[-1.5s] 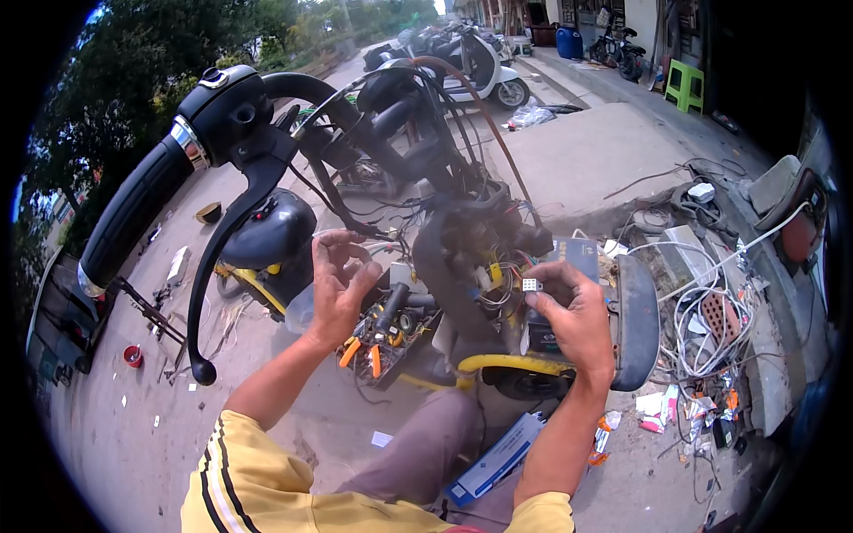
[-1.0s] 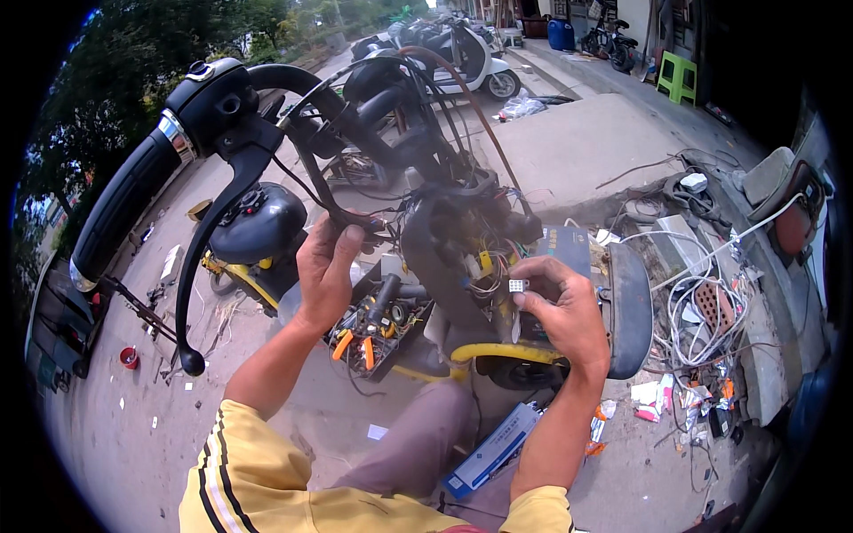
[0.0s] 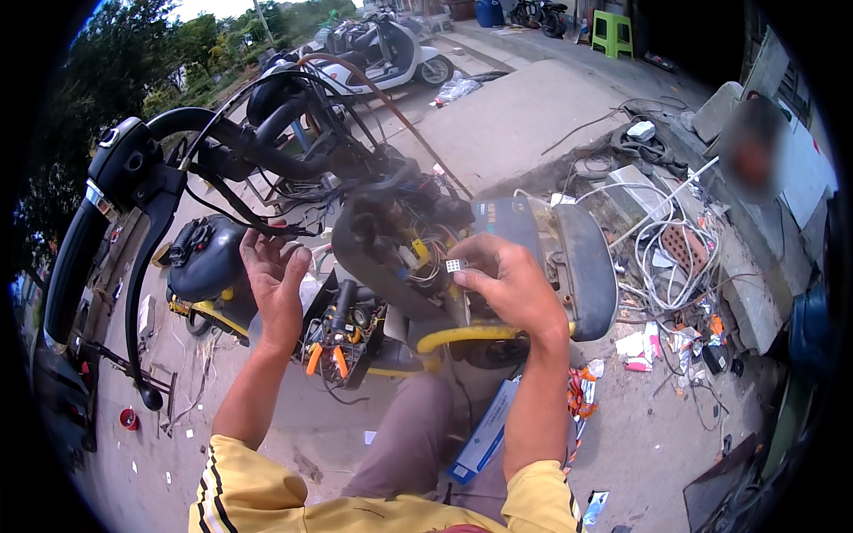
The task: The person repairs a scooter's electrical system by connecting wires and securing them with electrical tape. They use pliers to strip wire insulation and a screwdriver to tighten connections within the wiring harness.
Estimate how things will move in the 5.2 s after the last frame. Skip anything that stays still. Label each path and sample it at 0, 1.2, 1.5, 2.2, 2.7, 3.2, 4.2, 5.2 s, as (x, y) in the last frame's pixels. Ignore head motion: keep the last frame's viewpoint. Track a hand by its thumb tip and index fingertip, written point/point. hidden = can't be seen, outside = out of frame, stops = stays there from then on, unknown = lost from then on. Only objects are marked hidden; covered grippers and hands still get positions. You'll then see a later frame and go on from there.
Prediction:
white multi-pin connector with colored wires: (454, 265) (448, 267) (452, 252) (468, 234) (467, 259) (485, 257) (489, 253) (485, 233)
black switch module with white plug: (453, 213) (436, 185) (423, 167) (400, 174) (452, 183) (455, 210) stops
left hand: (300, 249)/(264, 218) (406, 184)/(444, 167) (412, 186)/(443, 168) (400, 189)/(424, 168) (416, 174)/(446, 144) (435, 194)/(448, 159) (432, 232)/(435, 218) (436, 217)/(444, 207)
right hand: (459, 279)/(453, 260) (453, 278)/(450, 258) (455, 263)/(453, 243) (468, 245)/(465, 227) (461, 269)/(456, 247) (482, 263)/(476, 249) (483, 269)/(486, 241) (494, 221)/(484, 211)

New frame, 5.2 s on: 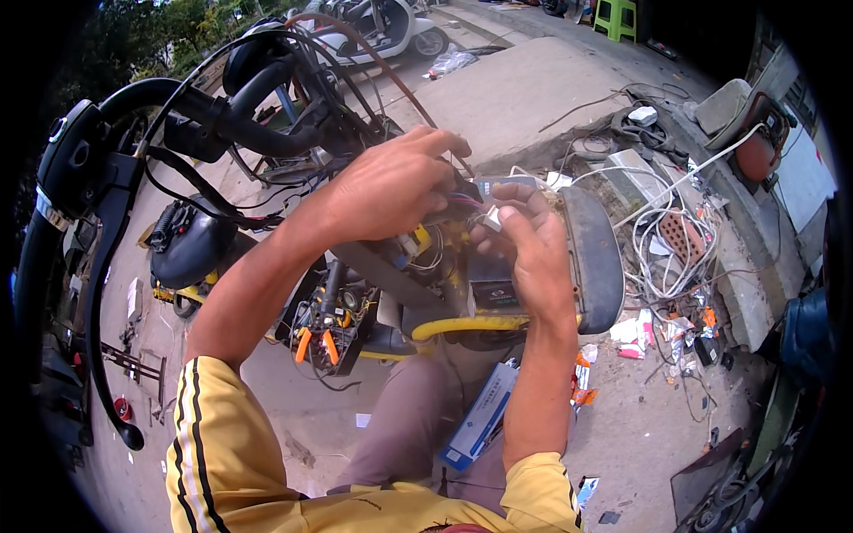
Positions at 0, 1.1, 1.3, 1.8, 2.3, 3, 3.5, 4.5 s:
left hand: (438, 197)/(447, 186) (431, 232)/(449, 214) (431, 228)/(444, 215) (436, 229)/(439, 213) (443, 196)/(441, 186) (438, 234)/(445, 207) (450, 251)/(451, 207) (441, 235)/(444, 219)
right hand: (503, 205)/(491, 192) (512, 199)/(493, 206) (510, 199)/(489, 210) (503, 201)/(483, 216) (504, 202)/(486, 215) (504, 201)/(490, 213) (496, 198)/(483, 213) (491, 231)/(488, 215)

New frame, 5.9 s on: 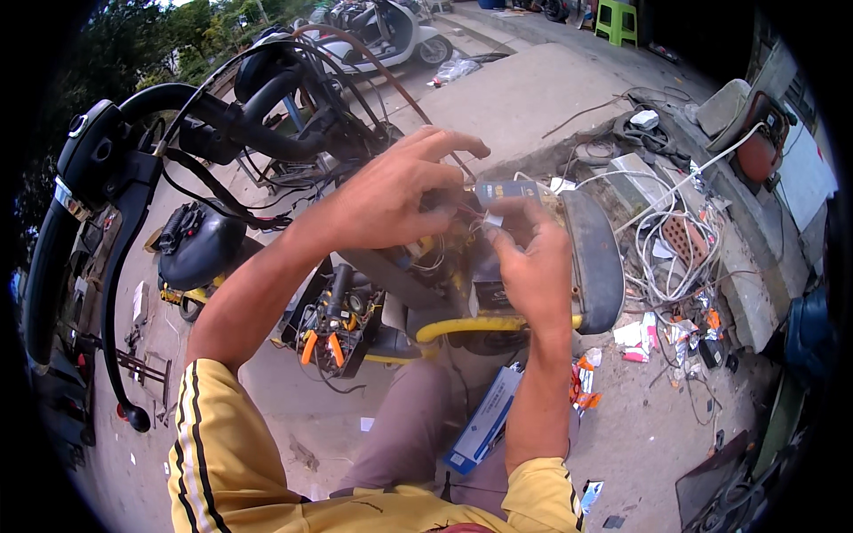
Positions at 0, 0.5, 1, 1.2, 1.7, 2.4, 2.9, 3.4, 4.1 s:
white multi-pin connector with colored wires: (492, 221) (490, 212) (482, 201) (464, 221) (433, 260) (407, 227) (409, 207) (411, 210) (430, 213)
left hand: (443, 216)/(441, 206) (440, 222)/(447, 204) (427, 208)/(427, 196) (417, 209)/(419, 197) (395, 235)/(403, 224) (390, 216)/(400, 197) (406, 215)/(414, 190) (402, 217)/(410, 192) (408, 211)/(420, 190)
right hand: (490, 230)/(493, 210) (491, 215)/(491, 202) (477, 207)/(483, 188) (457, 231)/(475, 177) (460, 216)/(470, 185) (467, 203)/(472, 167) (449, 191)/(466, 151) (467, 227)/(473, 197) (440, 248)/(449, 222)

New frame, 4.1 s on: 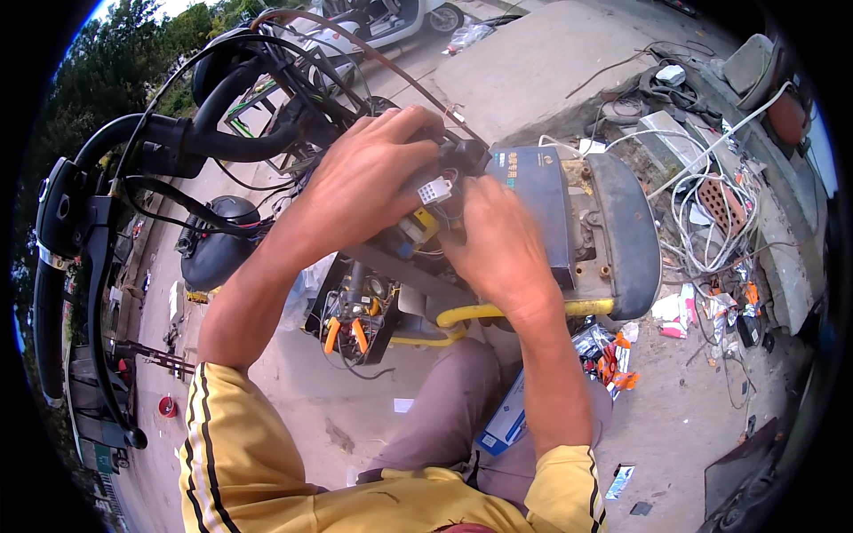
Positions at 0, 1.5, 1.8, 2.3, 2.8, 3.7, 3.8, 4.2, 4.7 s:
white multi-pin connector with colored wires: (435, 191) (436, 213) (450, 230) (450, 209) (439, 201) (434, 205) (435, 201) (440, 208) (438, 230)
left hand: (410, 190)/(420, 166) (414, 206)/(421, 190) (418, 210)/(420, 188) (422, 229)/(424, 180) (430, 227)/(427, 170) (403, 213)/(405, 186) (400, 214)/(401, 186) (410, 202)/(403, 182) (369, 231)/(370, 207)
right hand: (451, 227)/(460, 198) (466, 218)/(469, 194) (468, 221)/(470, 204) (471, 204)/(474, 187) (471, 190)/(469, 173) (465, 203)/(464, 190) (462, 201)/(464, 189) (466, 200)/(466, 193) (470, 226)/(478, 200)

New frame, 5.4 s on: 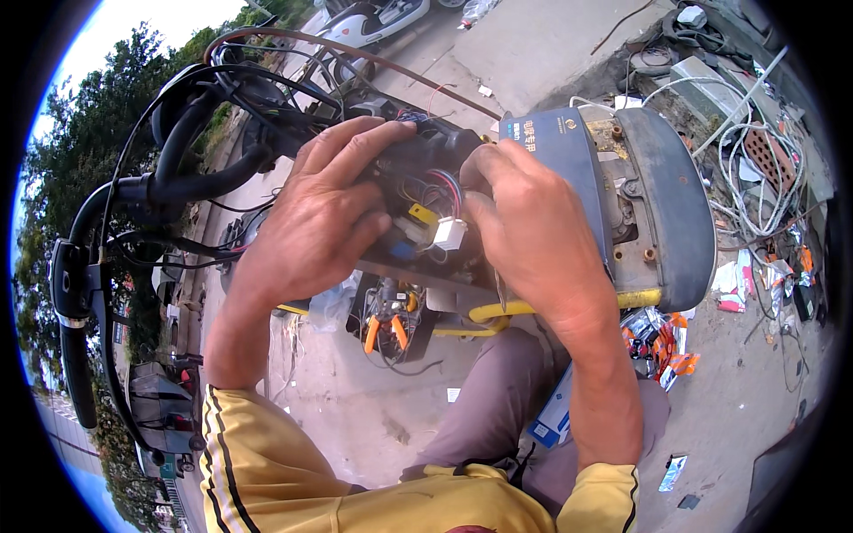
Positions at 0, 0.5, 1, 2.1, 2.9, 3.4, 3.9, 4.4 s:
white multi-pin connector with colored wires: (450, 233) (461, 223) (497, 202) stops
black plastic scooter cover panel: (400, 270) (400, 270) (400, 270) (395, 268) (436, 262) (445, 256) (442, 239) (441, 233)
left hand: (373, 226)/(365, 211) (374, 226)/(373, 212) (362, 225)/(361, 210) (357, 213)/(361, 213) (418, 218)/(431, 200) (447, 191)/(455, 171) (408, 232)/(374, 202) (404, 177)/(389, 172)
right hand: (478, 196)/(479, 177) (465, 216)/(469, 199) (465, 312)/(462, 274) (420, 264)/(426, 252) (454, 267)/(478, 243) (483, 224)/(492, 204) (485, 220)/(501, 202) (484, 217)/(496, 194)

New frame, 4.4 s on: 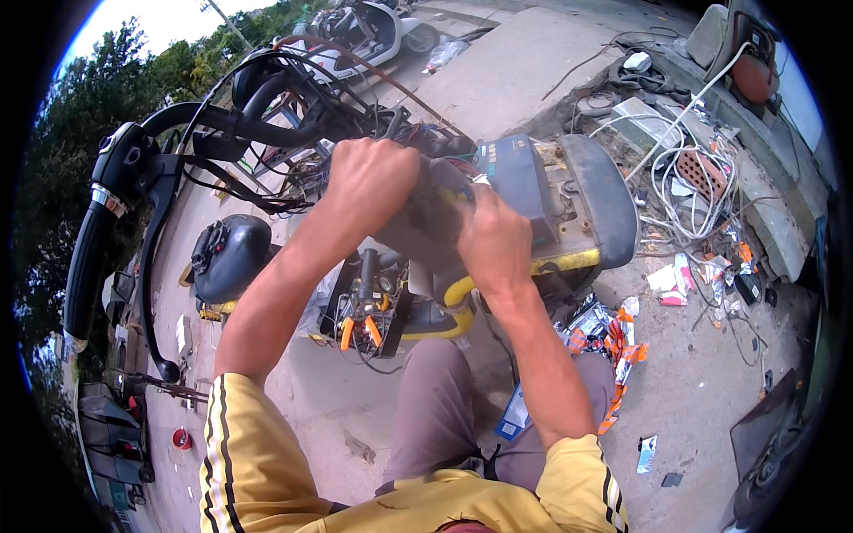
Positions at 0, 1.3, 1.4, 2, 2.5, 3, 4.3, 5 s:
black plastic scooter cover panel: (425, 224) (420, 219) (415, 220) (413, 223) (406, 218) (408, 216) (417, 225) (412, 227)
left hand: (402, 175)/(390, 172) (399, 205)/(412, 184) (400, 200)/(397, 185) (408, 201)/(383, 194) (396, 190)/(388, 185) (406, 184)/(395, 181) (421, 195)/(392, 189) (413, 189)/(392, 187)
right hand: (463, 206)/(471, 190) (414, 256)/(428, 215) (413, 263)/(424, 224) (415, 262)/(434, 216) (408, 259)/(429, 208) (415, 245)/(417, 211) (409, 259)/(431, 197) (417, 272)/(424, 203)

